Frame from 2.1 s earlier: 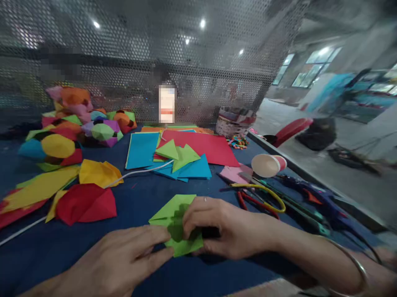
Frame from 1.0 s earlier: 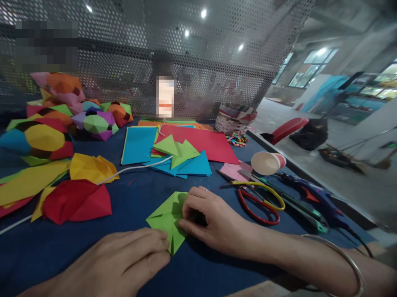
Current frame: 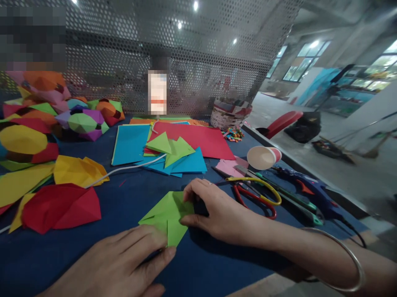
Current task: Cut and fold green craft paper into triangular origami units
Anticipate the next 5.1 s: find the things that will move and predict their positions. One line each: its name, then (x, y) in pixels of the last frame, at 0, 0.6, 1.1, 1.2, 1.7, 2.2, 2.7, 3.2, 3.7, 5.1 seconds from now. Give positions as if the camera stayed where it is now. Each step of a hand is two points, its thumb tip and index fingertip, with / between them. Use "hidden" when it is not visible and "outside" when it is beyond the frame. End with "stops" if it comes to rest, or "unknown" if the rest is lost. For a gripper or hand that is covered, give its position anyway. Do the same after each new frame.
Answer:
green origami paper unit: (167, 217) (170, 220) (177, 222) (176, 222) (169, 208) (170, 222) (168, 221) (167, 219) (168, 218) (164, 222)
left hand: (155, 266)/(176, 253) (154, 267)/(174, 259) (155, 264)/(170, 260) (150, 263)/(165, 260) (142, 247)/(160, 228) (148, 269)/(161, 250) (151, 273)/(165, 256) (149, 270)/(169, 247) (162, 272)/(178, 252) (159, 219)/(166, 195)
right hand: (184, 221)/(187, 207) (186, 197)/(179, 184) (196, 200)/(185, 199) (202, 198)/(187, 205) (190, 213)/(183, 220) (182, 252)/(184, 251) (176, 224)/(181, 226) (177, 222)/(181, 224) (174, 237)/(178, 221) (184, 230)/(183, 206)

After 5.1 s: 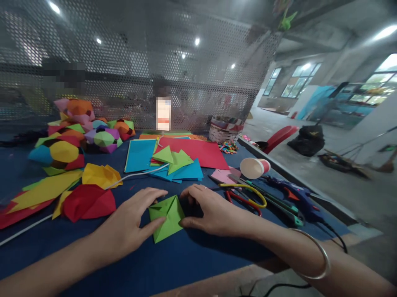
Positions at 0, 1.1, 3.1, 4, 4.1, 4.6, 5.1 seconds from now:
green origami paper unit: (166, 217) (156, 169) (146, 191) (145, 191) (144, 193) (154, 171) (158, 167)
left hand: (163, 213)/(168, 195) (154, 161)/(153, 155) (153, 167)/(154, 165) (152, 166)/(154, 165) (152, 166)/(154, 165) (140, 152)/(142, 151) (152, 167)/(153, 163)
right hand: (182, 225)/(182, 205) (158, 158)/(158, 153) (150, 193)/(150, 184) (150, 193)/(152, 185) (149, 193)/(151, 186) (156, 179)/(157, 172) (161, 170)/(162, 163)

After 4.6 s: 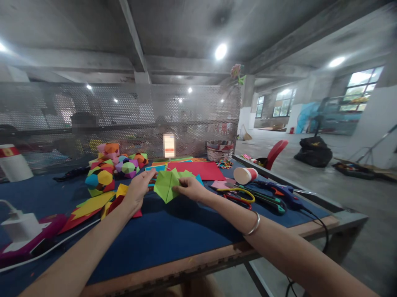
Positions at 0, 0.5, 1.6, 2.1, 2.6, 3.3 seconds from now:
left hand: (158, 170)/(158, 170) (166, 180)/(165, 179) (167, 180)/(166, 176) (169, 184)/(168, 178) (168, 184)/(165, 181) (169, 184)/(167, 182)
right hand: (169, 190)/(169, 186) (172, 182)/(172, 179) stops

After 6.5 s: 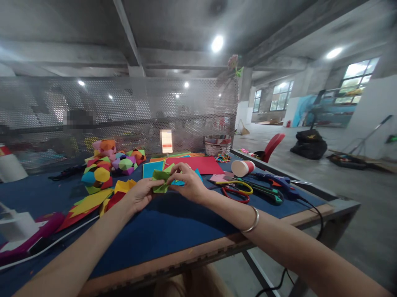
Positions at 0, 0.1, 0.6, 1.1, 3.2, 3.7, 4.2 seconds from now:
right hand: (168, 186)/(167, 186) (167, 184)/(168, 187) (170, 184)/(169, 174) (169, 182)/(167, 182) (167, 183)/(168, 181) (167, 185)/(168, 182) (167, 184)/(169, 185)

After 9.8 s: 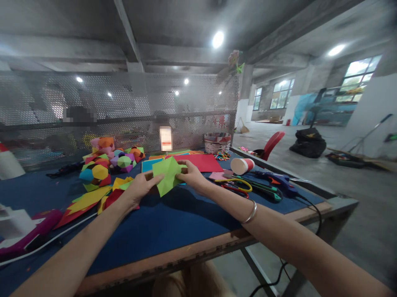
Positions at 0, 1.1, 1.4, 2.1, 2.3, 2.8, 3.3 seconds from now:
green folded paper triangle: (167, 175) (174, 180) (168, 184) (178, 206) (175, 202) (181, 218) (179, 209)
left hand: (165, 171)/(165, 172) (180, 190)/(169, 163) (165, 177)/(160, 164) (167, 210)/(182, 201) (173, 230)/(178, 200) (165, 224)/(176, 231) (173, 205)/(163, 217)
right hand: (172, 168)/(173, 165) (172, 179)/(174, 168) (172, 182)/(174, 170) (185, 225)/(176, 201) (182, 214)/(179, 208) (194, 223)/(191, 234) (183, 208)/(194, 213)

